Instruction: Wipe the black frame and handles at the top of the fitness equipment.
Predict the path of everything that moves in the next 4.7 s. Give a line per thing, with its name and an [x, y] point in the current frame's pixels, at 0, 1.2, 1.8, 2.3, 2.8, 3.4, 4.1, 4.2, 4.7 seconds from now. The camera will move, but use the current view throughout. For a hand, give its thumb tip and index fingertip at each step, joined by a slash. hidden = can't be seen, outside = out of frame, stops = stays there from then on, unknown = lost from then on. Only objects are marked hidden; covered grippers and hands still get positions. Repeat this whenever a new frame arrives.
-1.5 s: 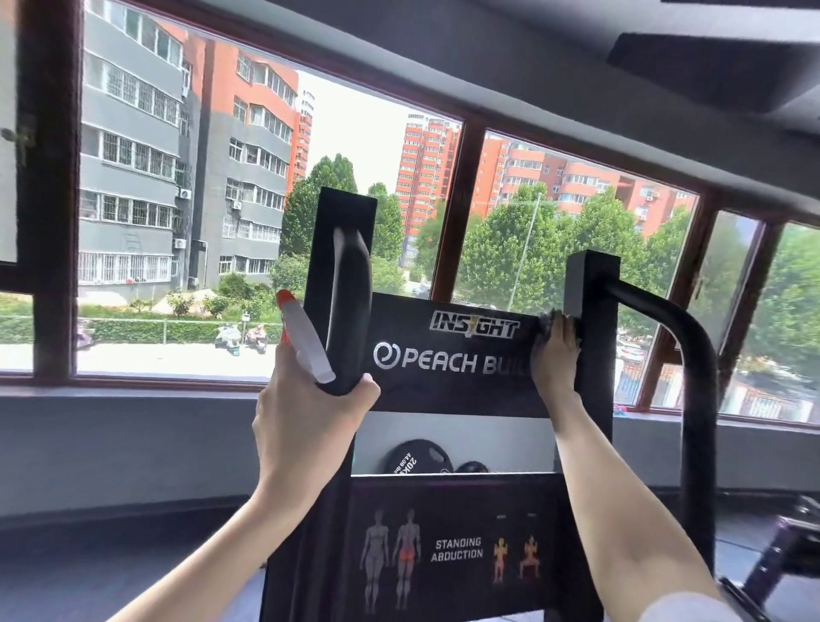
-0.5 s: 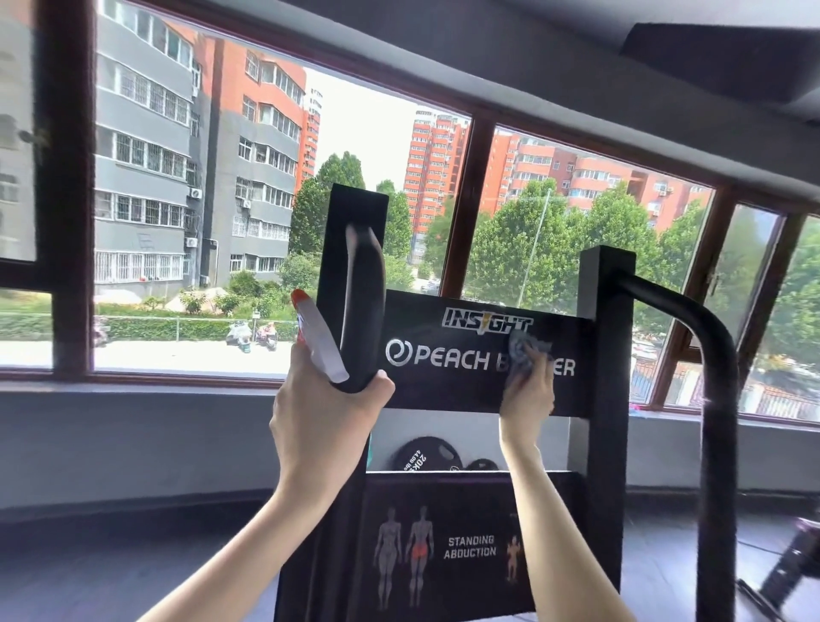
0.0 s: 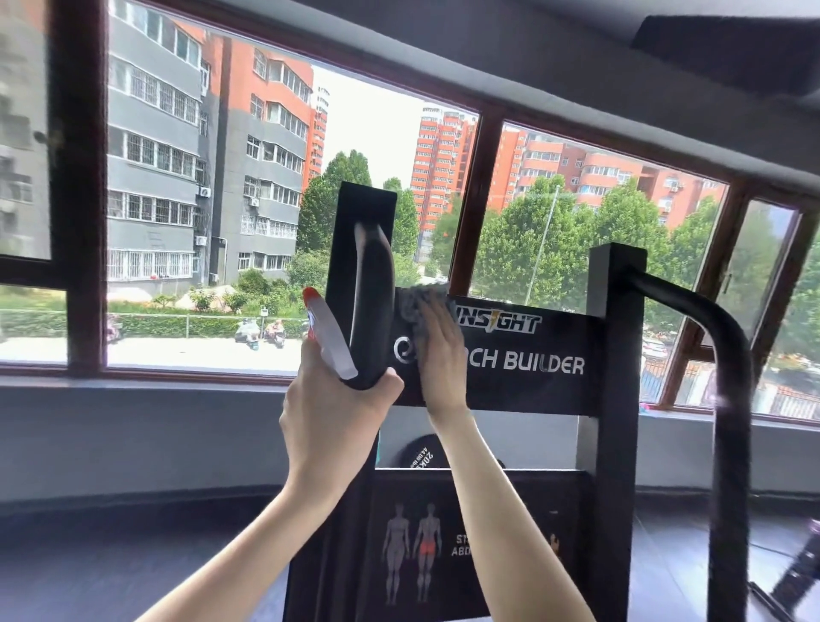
blue and grey cleaning cloth: [423, 309] [547, 396] [522, 375] [430, 332] [542, 352] [423, 297] [537, 346] [579, 347] [522, 350]
left hand: [388, 365]/[348, 353] [385, 364]/[354, 362] [385, 366]/[357, 360] [383, 365]/[352, 362] [389, 363]/[355, 359] [388, 365]/[360, 362] [389, 371]/[361, 361] [387, 371]/[360, 361] [394, 368]/[366, 353]
right hand: [423, 321]/[422, 295] [526, 422]/[551, 390] [516, 408]/[527, 364] [432, 367]/[419, 319] [535, 374]/[535, 349] [434, 326]/[421, 284] [557, 375]/[550, 337] [584, 370]/[584, 336] [505, 364]/[508, 339]

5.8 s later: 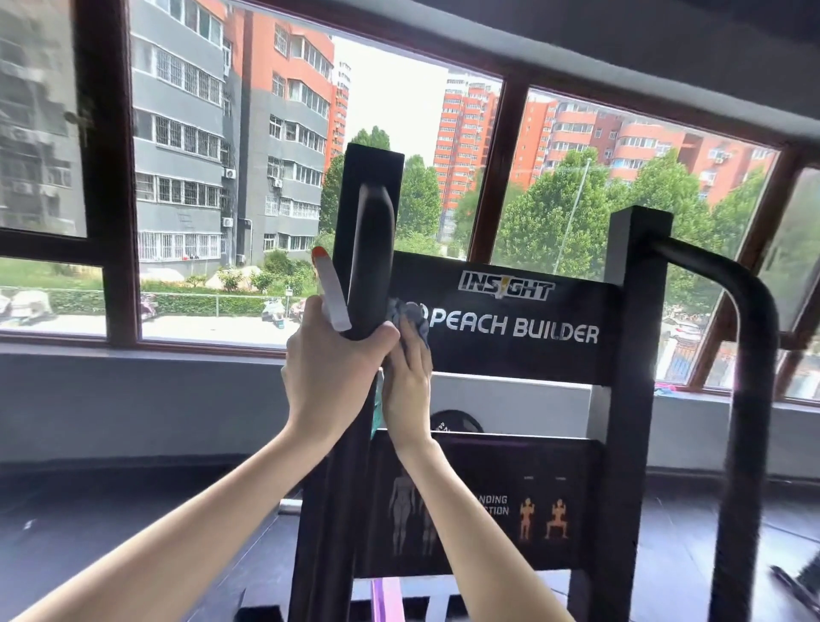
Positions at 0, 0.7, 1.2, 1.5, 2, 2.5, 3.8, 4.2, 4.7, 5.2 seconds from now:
teal spray bottle with white and red trigger head: [336, 305] [334, 307] [334, 309] [335, 309] [337, 309] [337, 309] [328, 368] stops
blue and grey cleaning cloth: [407, 321] [465, 347] [587, 362] [584, 374] [582, 394] [540, 432] [393, 504] [544, 533] [475, 536] [386, 517]
left hand: [387, 324]/[362, 306] [389, 320]/[366, 308] [389, 321]/[364, 312] [392, 323]/[370, 308] [390, 315]/[366, 304] [386, 321]/[360, 314] [380, 362]/[339, 366] [379, 364]/[345, 380] stops
right hand: [392, 361]/[394, 317] [455, 390]/[446, 341] [575, 402]/[584, 352] [561, 400]/[585, 375] [569, 406]/[574, 389] [531, 438]/[521, 437] [419, 551]/[386, 503] [534, 557]/[545, 529] [476, 569]/[477, 523] [389, 557]/[369, 519]

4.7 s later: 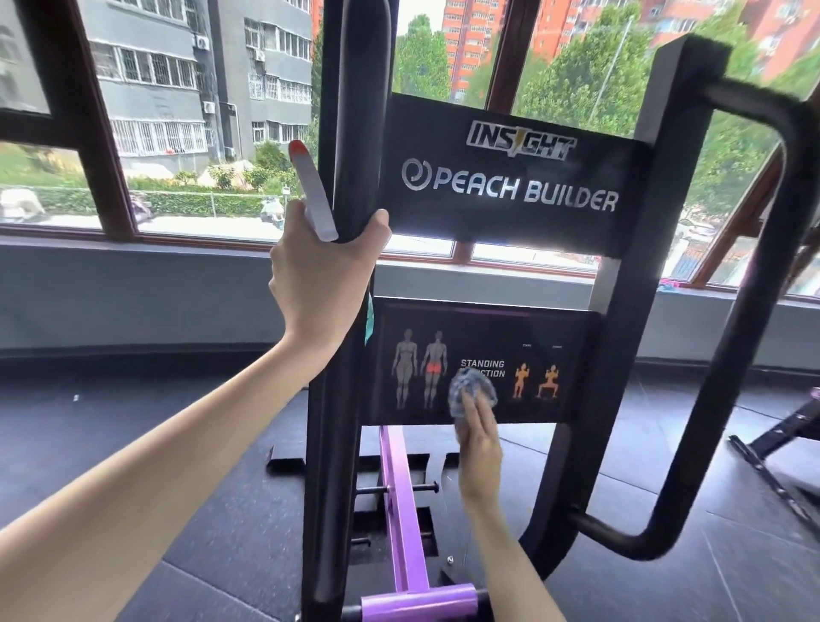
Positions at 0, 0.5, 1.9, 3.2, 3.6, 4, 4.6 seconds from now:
blue and grey cleaning cloth: [471, 391] [390, 376] [542, 323] [569, 373] [399, 382] [535, 387] [405, 302]
left hand: [375, 209]/[344, 222] [376, 208]/[345, 223] [380, 205]/[361, 197] [382, 206]/[372, 187] [383, 208]/[374, 179] [378, 206]/[360, 204] [384, 208]/[363, 214]
right hand: [472, 416]/[474, 380] [393, 407]/[374, 377] [513, 339]/[536, 316] [541, 404]/[564, 370] [443, 431]/[423, 370] [496, 415]/[515, 377] [367, 341]/[375, 297]

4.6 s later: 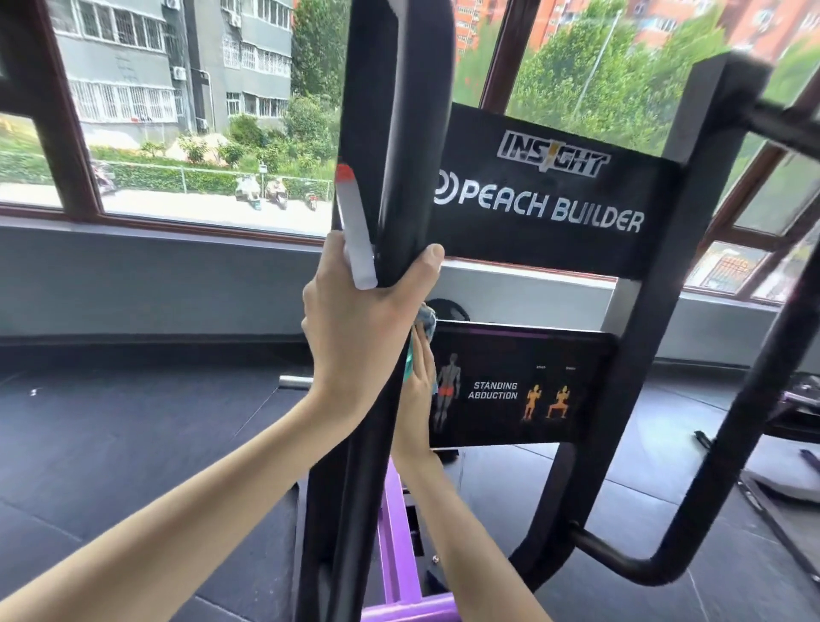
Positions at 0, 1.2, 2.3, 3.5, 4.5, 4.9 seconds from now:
teal spray bottle with white and red trigger head: [361, 263] [105, 248] [141, 367] [182, 569] [272, 563] outside
blue and grey cleaning cloth: [425, 327] [294, 210] [335, 440] [303, 619] [325, 575] [321, 600]
left hand: [436, 246]/[399, 242] [104, 169]/[163, 232] [158, 351]/[167, 355] [197, 569]/[192, 561] [279, 553]/[292, 541] [255, 621]/[271, 604]
right hand: [383, 368]/[394, 321] [285, 229]/[322, 201] [308, 424]/[376, 429] [303, 590]/[332, 588] [299, 562]/[344, 573] [297, 589]/[340, 601]

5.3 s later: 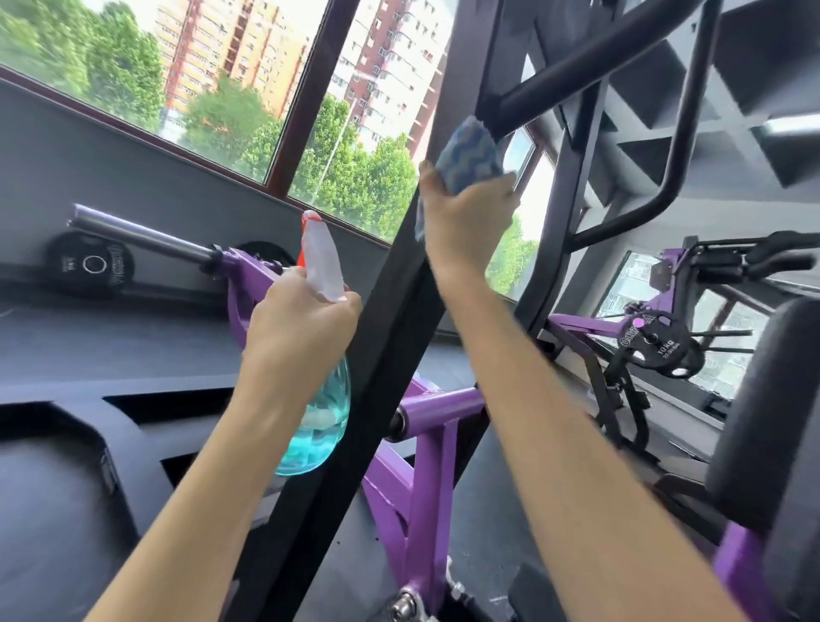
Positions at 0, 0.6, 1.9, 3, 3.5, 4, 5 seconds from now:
teal spray bottle with white and red trigger head: [316, 357] [325, 375] [257, 321] [278, 389] [311, 453] [341, 453] [333, 457]
blue and grey cleaning cloth: [463, 163] [460, 158] [407, 292] [363, 361] [417, 451] [468, 405] [403, 461]
left hand: [351, 293]/[339, 299] [386, 292]/[368, 295] [281, 195]/[293, 233] [318, 275]/[331, 273] [379, 354]/[364, 381] [387, 365]/[363, 413] [381, 354]/[361, 406]
right hand: [418, 163]/[499, 174] [423, 135]/[497, 139] [374, 281]/[413, 226] [373, 331]/[432, 327] [419, 423]/[430, 405] [473, 394]/[467, 395] [419, 493]/[399, 466]

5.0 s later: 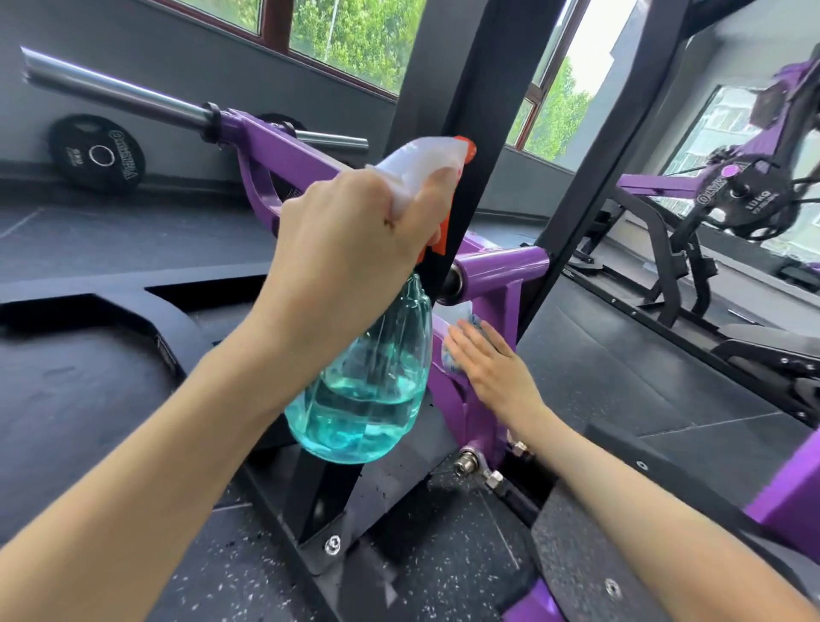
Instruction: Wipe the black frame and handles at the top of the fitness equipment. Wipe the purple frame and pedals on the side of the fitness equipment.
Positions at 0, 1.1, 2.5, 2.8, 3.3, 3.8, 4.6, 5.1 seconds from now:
teal spray bottle with white and red trigger head: [378, 312] outside [238, 575] [239, 571] [239, 575] [246, 558] [242, 545] [234, 551]
blue and grey cleaning cloth: [456, 331] [444, 599] [367, 598] [345, 458] [338, 473] [362, 514] [385, 483] [384, 447]
left hand: [434, 153]/[409, 246] [349, 600]/[354, 580] [253, 577]/[247, 569] [246, 577]/[248, 546] [258, 575]/[257, 538] [252, 554]/[248, 531] [241, 523]/[246, 545] [235, 524]/[231, 542]
right hand: [477, 362]/[452, 336] [457, 579]/[458, 559] [389, 557]/[383, 544] [342, 448]/[386, 435] [291, 483]/[367, 458] [352, 514]/[350, 503] [350, 484]/[339, 463] [354, 438]/[352, 423]

